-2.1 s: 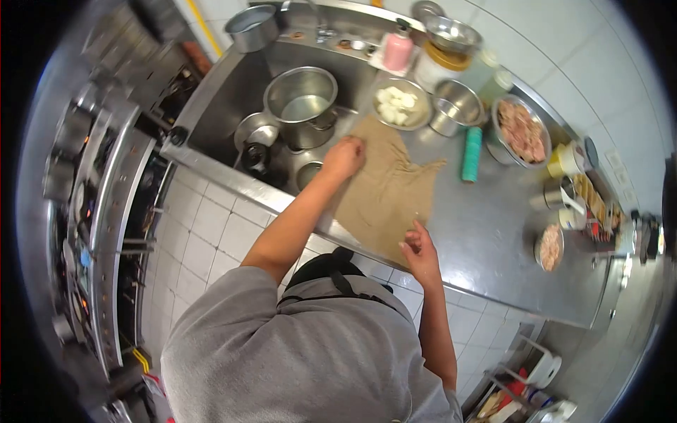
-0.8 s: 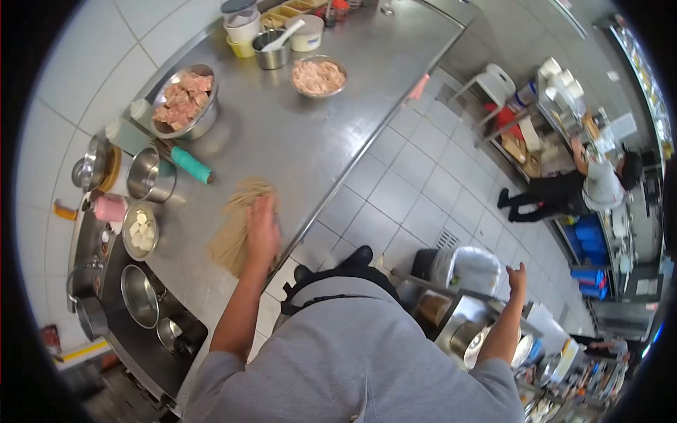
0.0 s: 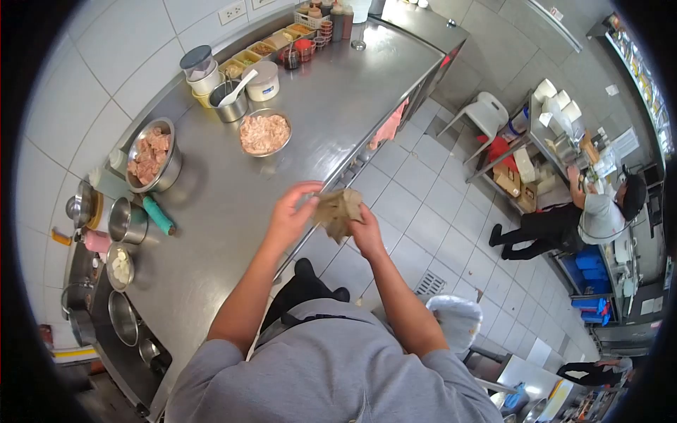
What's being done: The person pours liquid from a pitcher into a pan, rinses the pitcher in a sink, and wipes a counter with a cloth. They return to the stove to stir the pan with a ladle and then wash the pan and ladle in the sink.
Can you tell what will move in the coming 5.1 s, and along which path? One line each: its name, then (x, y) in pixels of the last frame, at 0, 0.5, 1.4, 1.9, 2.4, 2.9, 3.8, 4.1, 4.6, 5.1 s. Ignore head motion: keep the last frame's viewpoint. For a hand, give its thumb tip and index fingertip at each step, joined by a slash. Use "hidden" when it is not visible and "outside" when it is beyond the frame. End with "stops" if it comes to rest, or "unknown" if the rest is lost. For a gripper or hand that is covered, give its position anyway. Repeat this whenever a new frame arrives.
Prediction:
brown cleaning cloth: (338, 211) (418, 138) (341, 98) (243, 204) (237, 156) (222, 253) (227, 261) (182, 348) (168, 364) (181, 365)
small steel bowl of minced meat: (264, 133) (264, 133) (201, 132) stops
left hand: (312, 200)/(317, 187) (247, 148)/(248, 152) (203, 149)/(203, 153) (192, 226)/(192, 225) (272, 327)/(273, 323) (291, 337)/(293, 332) (301, 357)/(303, 356) (313, 368)/(317, 366) (365, 364)/(366, 360) (360, 339)/(361, 337)
right hand: (344, 219)/(345, 206) (422, 132)/(427, 131) (326, 100)/(331, 85) (229, 202)/(224, 201) (221, 156)/(223, 139) (208, 242)/(198, 249) (234, 268)/(221, 257) (189, 352)/(178, 349) (155, 362)/(154, 362) (197, 361)/(188, 369)

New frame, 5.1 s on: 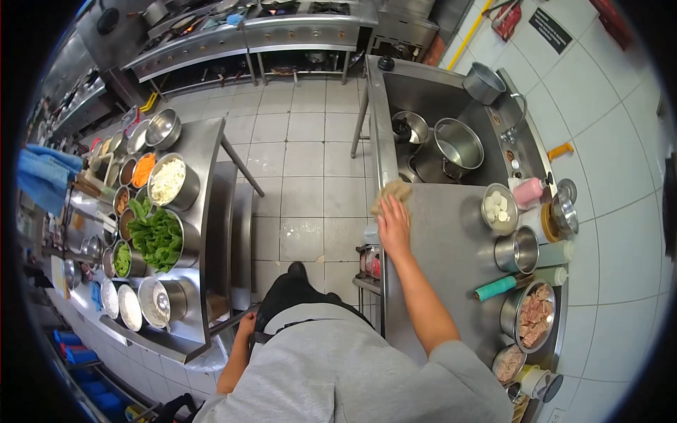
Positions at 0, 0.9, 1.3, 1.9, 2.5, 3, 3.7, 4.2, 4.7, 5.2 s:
brown cleaning cloth: (392, 199) (371, 73) (315, 86) (386, 103) (439, 157) (435, 158) (427, 161) (423, 259) (430, 331) outside
left hand: (259, 315)/(259, 316) (266, 178)/(265, 182) (287, 92)/(292, 100) (395, 104)/(394, 89) (438, 169)/(438, 171) (426, 186)/(429, 185) (437, 151)/(447, 162) (452, 212)/(461, 208) (394, 346)/(435, 337) outside
right hand: (381, 218)/(384, 200) (366, 78)/(368, 69) (317, 74)/(317, 76) (393, 104)/(393, 106) (452, 147)/(458, 143) (455, 157)/(451, 158) (418, 188)/(426, 191) (377, 345)/(386, 358) (334, 319)/(338, 317) (272, 374)/(273, 373)

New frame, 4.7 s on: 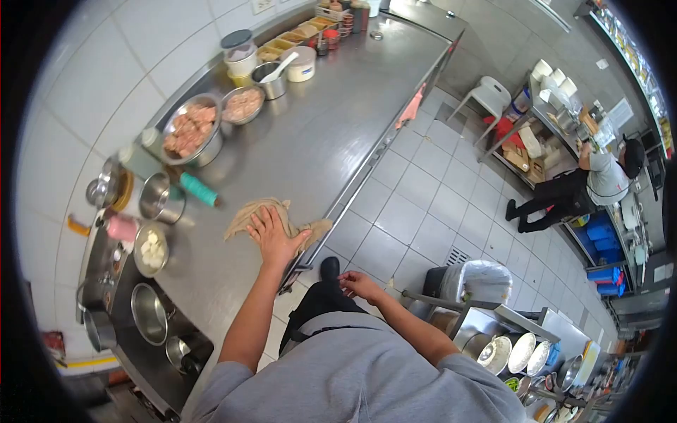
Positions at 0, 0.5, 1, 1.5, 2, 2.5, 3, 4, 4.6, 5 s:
brown cleaning cloth: (270, 220) (354, 108) (388, 72) (425, 77) (394, 126) (277, 173) (248, 213) (217, 143) (281, 171) (264, 182)
left hand: (308, 231)/(270, 208) (381, 126)/(362, 106) (402, 74)/(390, 65) (419, 78)/(414, 78) (392, 138)/(369, 131) (282, 240)/(276, 240) (230, 255)/(234, 258) (208, 229)/(203, 232) (312, 245)/(311, 241) (290, 229)/(277, 229)
right hand: (342, 283)/(339, 280) (432, 252)/(431, 251) (447, 238)/(446, 239) (465, 130)/(463, 129) (397, 134)/(383, 129) (236, 119)/(239, 110) (260, 202)/(249, 195) (238, 71)/(233, 69) (311, 116)/(309, 119) (295, 139)/(284, 138)

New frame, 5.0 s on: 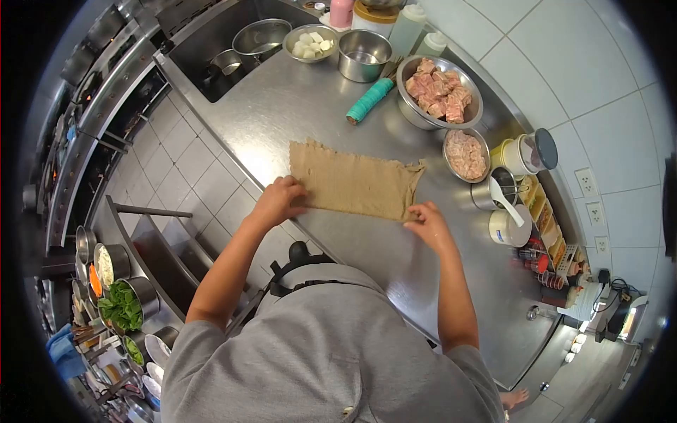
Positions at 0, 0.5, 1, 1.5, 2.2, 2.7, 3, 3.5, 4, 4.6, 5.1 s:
brown cleaning cloth: (353, 183) (353, 206) (348, 195) (268, 129) (230, 80) (216, 75) (213, 75) (205, 43) hidden hidden hidden
left hand: (302, 205)/(303, 190) (281, 208)/(283, 204) (320, 215)/(330, 202) (269, 177)/(264, 154) (222, 129)/(221, 105) (201, 130)/(204, 121) (183, 118)/(188, 117) (154, 141)/(157, 148) (127, 148)/(133, 153) (112, 169)/(116, 175) (97, 178)/(100, 181)
right hand: (410, 222)/(413, 208) (425, 237)/(426, 234) (383, 212)/(391, 203) (280, 124)/(289, 106) (251, 70)/(265, 53) (225, 97)/(229, 87) (229, 95)/(237, 87) (155, 85)/(158, 82) (105, 104)/(107, 103) (141, 101)/(144, 100) (92, 122)/(93, 122)

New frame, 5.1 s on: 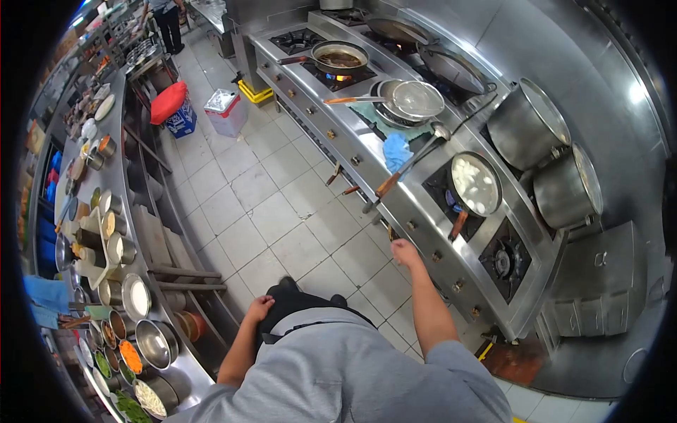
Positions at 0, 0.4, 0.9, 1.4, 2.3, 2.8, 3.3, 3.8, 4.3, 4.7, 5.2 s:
long metal ladle with wooden handle: (414, 160) (414, 160) (414, 160) (414, 160) (414, 160) (414, 160) (414, 160) (412, 156) (417, 153) (389, 105) (336, 73)
left hand: (273, 301)/(271, 298) (242, 286)/(244, 290) (210, 196)/(212, 200) (219, 166)/(219, 170) (227, 132)/(227, 136) (230, 114)/(230, 119) (219, 133)/(218, 136) (239, 132)/(239, 135) (246, 141)/(244, 143) (252, 132)/(251, 135) (245, 112)/(245, 115)
right hand: (392, 247)/(392, 246) (321, 246)/(323, 249) (298, 182)/(302, 184) (295, 145)/(299, 147) (278, 142)/(280, 146) (266, 150)/(268, 156) (330, 169)/(345, 172) (384, 172)/(405, 179) (386, 166)/(387, 172) (322, 120)/(330, 119) (310, 77)/(318, 79)

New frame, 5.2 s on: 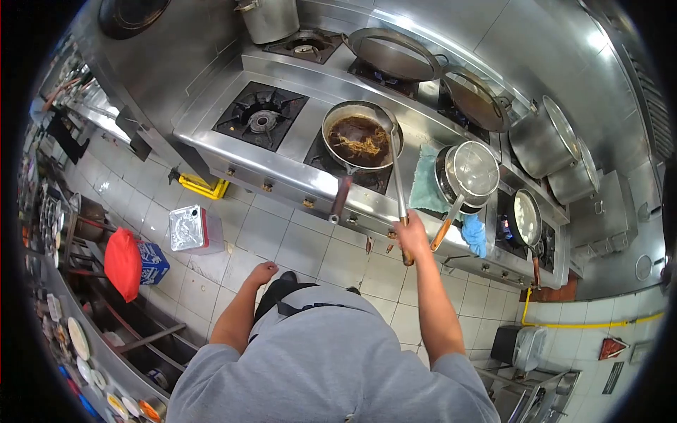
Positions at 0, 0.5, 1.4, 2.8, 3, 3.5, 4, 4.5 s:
long metal ladle with wooden handle: (398, 182) (376, 184) (377, 166) (375, 180) (370, 182) (380, 177) (368, 173) (368, 179)
left hand: (278, 269)/(276, 268) (245, 283)/(244, 285) (260, 284)/(260, 286) (243, 275)/(243, 276) (243, 276)/(243, 277) (253, 276)/(253, 277) (257, 278)/(257, 280) (251, 275)/(251, 276)
right hand: (396, 224)/(401, 217) (384, 222)/(377, 221) (376, 209)/(379, 203) (382, 218)/(378, 218) (387, 210)/(371, 210) (376, 225)/(376, 218) (366, 208)/(364, 200) (377, 224)/(371, 215)

